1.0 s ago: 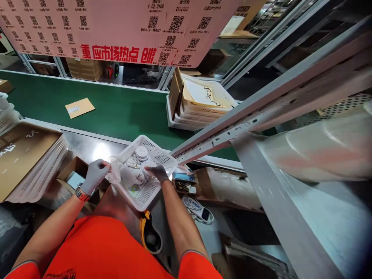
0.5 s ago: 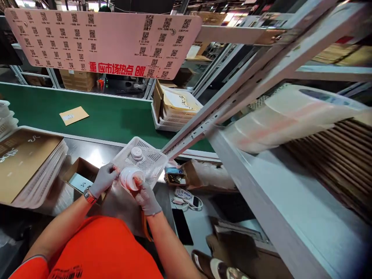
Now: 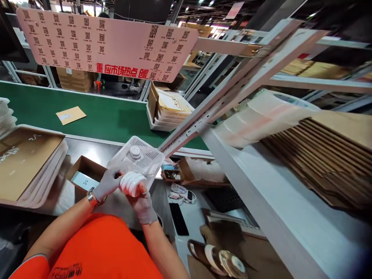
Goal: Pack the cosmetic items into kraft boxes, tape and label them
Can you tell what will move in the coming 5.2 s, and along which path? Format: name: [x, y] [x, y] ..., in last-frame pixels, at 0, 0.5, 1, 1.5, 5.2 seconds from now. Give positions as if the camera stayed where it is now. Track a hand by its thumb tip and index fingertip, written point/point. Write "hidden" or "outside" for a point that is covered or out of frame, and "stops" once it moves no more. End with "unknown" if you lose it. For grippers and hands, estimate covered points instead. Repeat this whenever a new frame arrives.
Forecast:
pink cosmetic jar with white lid: [133, 184] [135, 185] [136, 185] [137, 185] [133, 205]
clear plastic pouch: [123, 174] [126, 177] [127, 180] [127, 181] [127, 208]
left hand: [124, 176]/[123, 179] [126, 176]/[125, 179] [122, 182]/[122, 185] [125, 185]/[125, 188] [122, 200]/[122, 204]
right hand: [141, 185]/[130, 188] [130, 184]/[140, 179] unknown

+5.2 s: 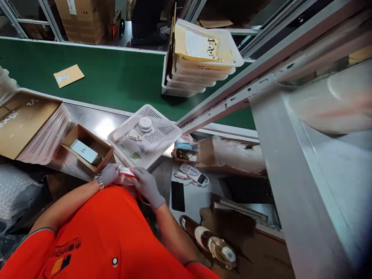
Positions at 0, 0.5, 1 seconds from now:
pink cosmetic jar with white lid: [128, 174] [123, 180] [123, 176]
right hand: [132, 176]/[127, 169] [131, 188]/[121, 184] [126, 179]/[127, 175]

